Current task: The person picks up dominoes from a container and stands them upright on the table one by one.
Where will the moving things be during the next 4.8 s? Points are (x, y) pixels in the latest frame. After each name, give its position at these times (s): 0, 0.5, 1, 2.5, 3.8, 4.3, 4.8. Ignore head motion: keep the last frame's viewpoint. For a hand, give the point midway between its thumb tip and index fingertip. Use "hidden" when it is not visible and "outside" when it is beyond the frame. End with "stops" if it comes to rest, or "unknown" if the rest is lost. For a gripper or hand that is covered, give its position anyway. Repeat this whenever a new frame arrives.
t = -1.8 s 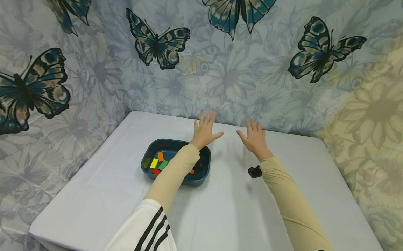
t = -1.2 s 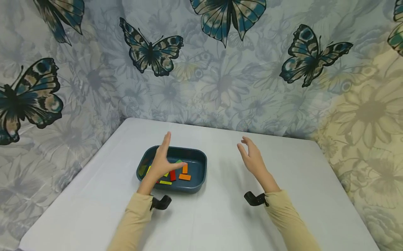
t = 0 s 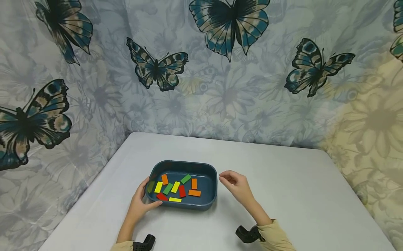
orange domino: (195, 193) (195, 193) (195, 193) (191, 187) (215, 171) (224, 172) (226, 175)
right hand: (224, 179) (201, 184) (198, 193) (196, 190) (220, 175) (229, 174) (231, 178)

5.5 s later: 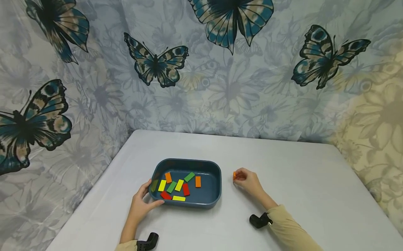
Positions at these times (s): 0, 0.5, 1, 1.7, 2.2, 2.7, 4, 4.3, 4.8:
right hand: (240, 179) (240, 179) (240, 178) (243, 170) (241, 156) (225, 155) (205, 177) (205, 181) (205, 184)

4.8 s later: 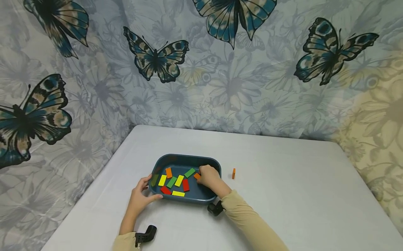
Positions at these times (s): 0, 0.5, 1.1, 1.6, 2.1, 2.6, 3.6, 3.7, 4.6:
orange domino: (198, 176) (197, 175) (194, 170) (198, 170) (207, 171) (218, 169) (239, 172) stops
right hand: (204, 180) (202, 177) (200, 171) (204, 172) (212, 174) (224, 170) (245, 173) stops

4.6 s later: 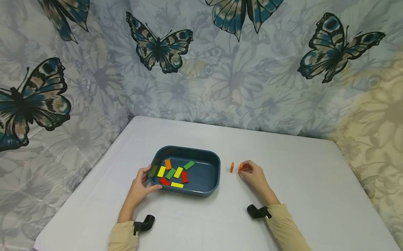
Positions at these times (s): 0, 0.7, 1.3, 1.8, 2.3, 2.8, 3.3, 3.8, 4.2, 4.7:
right hand: (246, 169) (246, 169) (246, 165) (240, 154) (208, 155) (193, 153) (177, 149) (169, 152) (170, 158) (169, 165)

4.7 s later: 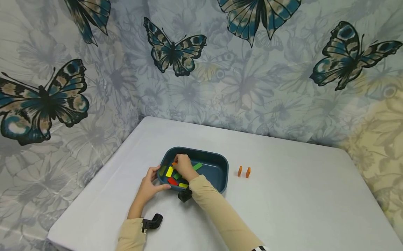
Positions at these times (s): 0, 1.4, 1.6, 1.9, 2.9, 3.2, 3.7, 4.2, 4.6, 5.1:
orange domino: (174, 165) (173, 160) (173, 159) (181, 157) (207, 155) (214, 157) (236, 157) (253, 158) (258, 162) (258, 169)
right hand: (178, 165) (177, 161) (178, 158) (185, 155) (212, 152) (219, 153) (241, 155) (259, 157) (264, 161) (265, 169)

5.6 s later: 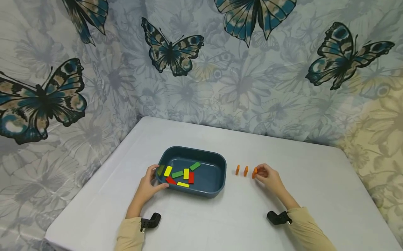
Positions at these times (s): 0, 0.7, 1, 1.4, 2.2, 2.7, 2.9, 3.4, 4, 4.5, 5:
red domino: (191, 178) (191, 178) (191, 178) (191, 178) (191, 178) (191, 178) (191, 178) (191, 178) (191, 179) (197, 174) (199, 170)
right hand: (262, 173) (261, 173) (261, 173) (262, 168) (234, 152) (211, 156) (202, 164) (196, 174) (195, 179) (199, 179) (201, 172)

